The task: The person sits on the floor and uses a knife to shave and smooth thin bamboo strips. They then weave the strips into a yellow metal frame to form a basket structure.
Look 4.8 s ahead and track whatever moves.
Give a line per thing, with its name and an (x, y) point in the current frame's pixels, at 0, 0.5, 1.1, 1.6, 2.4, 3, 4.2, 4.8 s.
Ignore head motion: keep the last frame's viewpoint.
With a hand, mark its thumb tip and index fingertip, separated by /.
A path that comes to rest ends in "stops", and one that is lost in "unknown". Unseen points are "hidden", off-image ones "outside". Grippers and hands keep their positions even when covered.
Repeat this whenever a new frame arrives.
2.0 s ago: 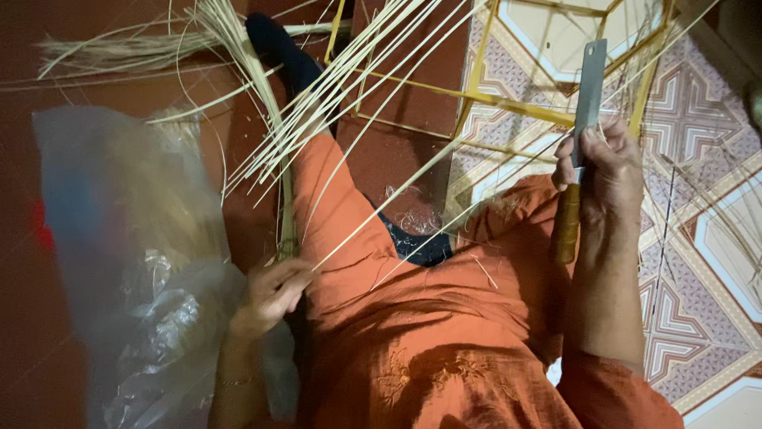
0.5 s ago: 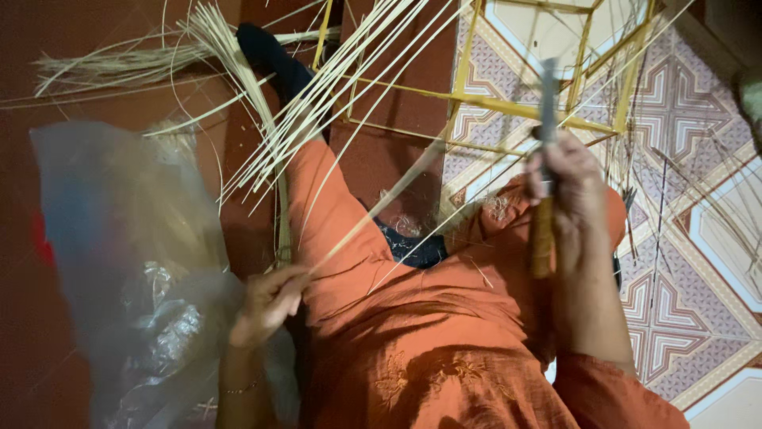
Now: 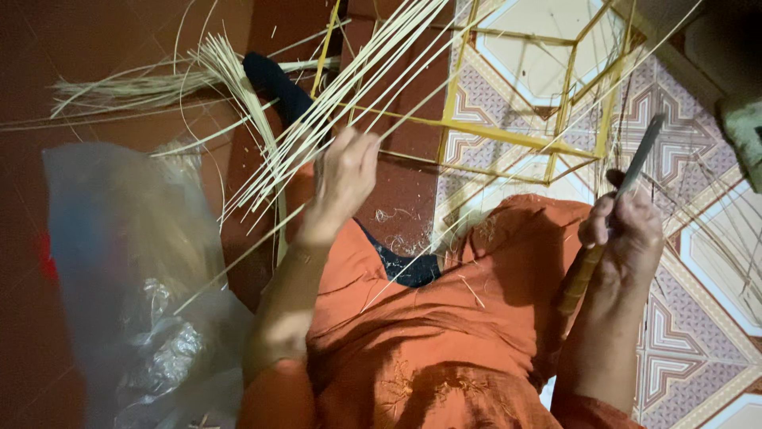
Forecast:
knife with wooden handle: (610, 214) (595, 231) (568, 236) (521, 253) (454, 276) (463, 267) (455, 255) (475, 238)
thin bamboo strip: (330, 185) (357, 117) hidden hidden hidden hidden hidden hidden
thin bamboo strip: (530, 158) (530, 158) (523, 204) (505, 180) (491, 196) (478, 215) (476, 208) (487, 200)
left hand: (373, 141)/(375, 137) (412, 71)/(406, 51) (429, 272)/(432, 255) (426, 267)/(432, 259) (425, 267)/(431, 271) (411, 276)/(417, 282) (414, 264)/(417, 255) (400, 263)/(403, 261)
right hand: (623, 195)/(612, 183) (613, 210)/(598, 188) (578, 221)/(570, 194) (523, 234)/(512, 207) (450, 265)/(443, 256) (456, 254)/(449, 246) (449, 238)/(451, 236) (473, 219)/(475, 215)

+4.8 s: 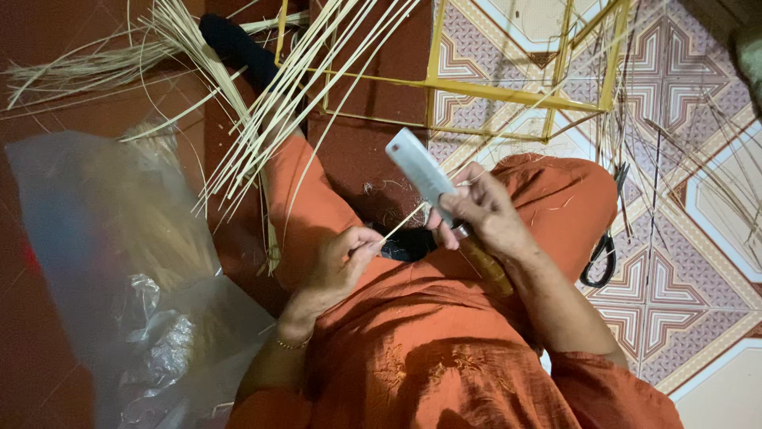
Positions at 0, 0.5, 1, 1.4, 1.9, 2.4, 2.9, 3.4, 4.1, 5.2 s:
knife with wooden handle: (452, 214) (478, 195) (473, 193) (431, 236) (463, 203) (436, 220) (458, 206) (495, 179) (435, 226) (433, 217)
thin bamboo strip: (464, 170) (474, 166) (444, 181) (439, 189) (448, 181) (444, 178) (450, 176) (458, 171) (440, 179) (435, 163)
left hand: (375, 245)/(378, 242) (332, 270)/(335, 268) (369, 238)/(371, 229) (386, 240)/(390, 230) (352, 263)/(359, 251) (364, 254)/(369, 244) (353, 255)/(363, 245) (329, 262)/(332, 252) (384, 222)/(395, 222) (396, 210)/(401, 204)
right hand: (450, 193)/(452, 188) (481, 172)/(487, 163) (472, 174)/(476, 159) (424, 221)/(426, 212) (458, 184)/(456, 179) (430, 203)/(428, 203) (452, 183)/(449, 181) (494, 155)/(492, 157) (432, 213)/(414, 185) (423, 195)/(413, 183)

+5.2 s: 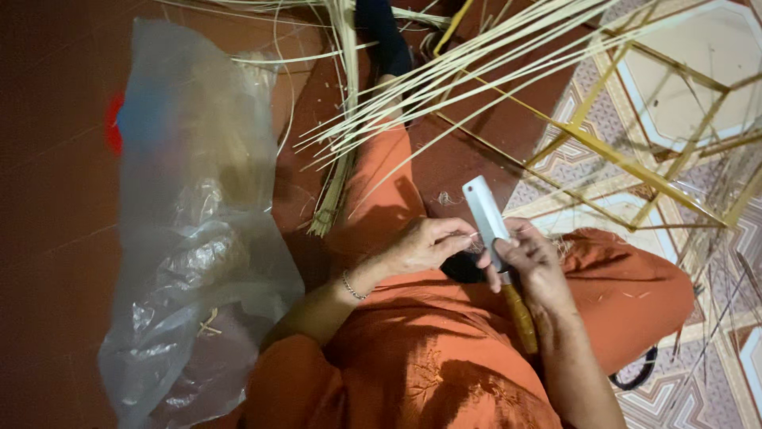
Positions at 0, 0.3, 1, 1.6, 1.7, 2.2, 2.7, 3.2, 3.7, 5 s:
knife with wooden handle: (500, 265) (527, 246) (480, 271) (512, 256) (525, 253) (495, 269) (534, 252) (507, 265) (524, 252) (510, 260)
thin bamboo strip: (524, 217) (508, 214) (512, 223) (521, 226) (520, 226) (521, 230) (516, 228) (516, 224) (508, 222) (559, 219)
left hand: (467, 242)/(471, 239) (432, 250)/(437, 250) (456, 252)/(458, 256) (427, 270)/(433, 269) (419, 272)/(424, 272) (424, 271)/(429, 269) (384, 273)/(391, 277) (397, 266)/(403, 268) (373, 269)/(382, 268) (457, 245)/(458, 219)
right hand: (501, 241)/(494, 225) (527, 221)/(526, 206) (475, 252)/(473, 245) (511, 238)/(512, 234) (525, 233)/(526, 227) (493, 248)/(491, 245) (538, 231)/(541, 226) (506, 242)/(503, 233) (519, 233)/(519, 226) (511, 237)/(516, 230)

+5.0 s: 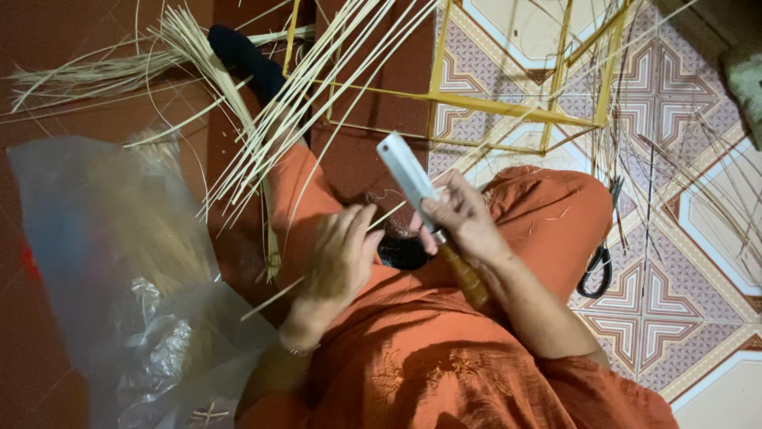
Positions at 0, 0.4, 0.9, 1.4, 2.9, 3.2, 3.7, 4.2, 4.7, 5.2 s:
knife with wooden handle: (435, 222) (430, 231) (456, 206) (451, 210) (443, 221) (467, 203) (433, 235) (451, 217) (477, 201) (476, 209)
thin bamboo strip: (458, 167) (458, 172) (454, 174) (451, 175) (456, 177) (449, 182) (452, 183) (453, 183) (452, 186) (446, 184)
left hand: (385, 229)/(373, 206) (381, 231)/(382, 232) (367, 245)/(369, 250) (361, 252)/(364, 257) (366, 258)/(370, 260) (354, 261)/(355, 257) (380, 245)/(384, 243) (371, 260)/(375, 263) (347, 276)/(349, 273) (342, 269)/(344, 266)
right hand: (426, 201)/(429, 193) (422, 211)/(423, 203) (449, 186)/(451, 184) (440, 194)/(440, 192) (440, 201)/(439, 196) (461, 183)/(463, 178) (426, 216)/(428, 212) (446, 199)/(447, 194) (471, 178)/(474, 178) (471, 189)/(466, 175)

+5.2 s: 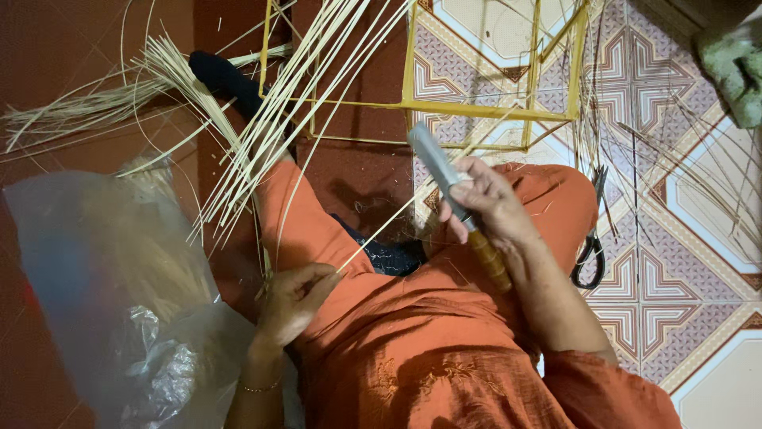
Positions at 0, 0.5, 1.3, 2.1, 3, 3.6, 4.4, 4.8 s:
knife with wooden handle: (461, 207) (412, 258) (444, 209) (513, 172) (486, 202) (429, 246) (492, 190) (528, 165)
thin bamboo strip: (430, 186) (429, 189) (437, 186) (443, 198) (434, 197) (439, 202) (436, 206) (423, 198)
left hand: (335, 278)/(337, 275) (370, 252)/(372, 251) (361, 272)/(366, 269) (342, 288)/(343, 284) (373, 247)/(377, 246) (388, 253)/(393, 249) (333, 288)/(339, 284) (324, 275)/(330, 270)
right hand: (454, 188)/(448, 175) (400, 244)/(391, 230) (436, 198)/(433, 196) (513, 150)/(512, 147) (477, 184)/(479, 174) (424, 233)/(418, 231) (490, 176)/(492, 170) (529, 155)/(522, 124)

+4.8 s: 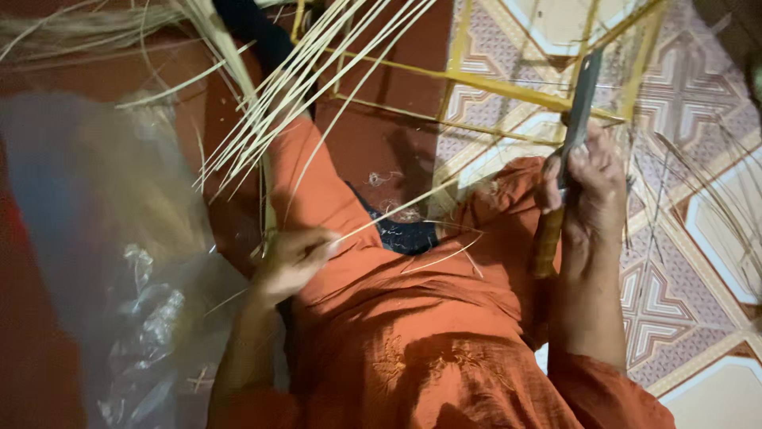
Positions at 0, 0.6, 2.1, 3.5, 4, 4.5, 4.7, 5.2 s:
knife with wooden handle: (567, 164) (514, 180) (423, 256) (435, 232) (488, 191) (457, 219) (473, 201) (598, 180)
thin bamboo strip: (450, 182) (452, 188) (453, 193) (457, 181) (459, 184) (459, 177) (460, 177) (324, 183)
left hand: (333, 245)/(339, 241) (363, 248)/(371, 244) (391, 247)/(397, 250) (382, 246)/(391, 244) (362, 256)/(370, 253) (363, 253)/(369, 252) (360, 254)/(367, 254) (321, 184)/(325, 183)
right hand: (572, 155)/(569, 121) (513, 159)/(510, 152) (414, 244)/(400, 224) (429, 217)/(423, 222) (486, 171)/(477, 174) (448, 201)/(443, 201) (467, 186)/(459, 189) (605, 159)/(602, 134)

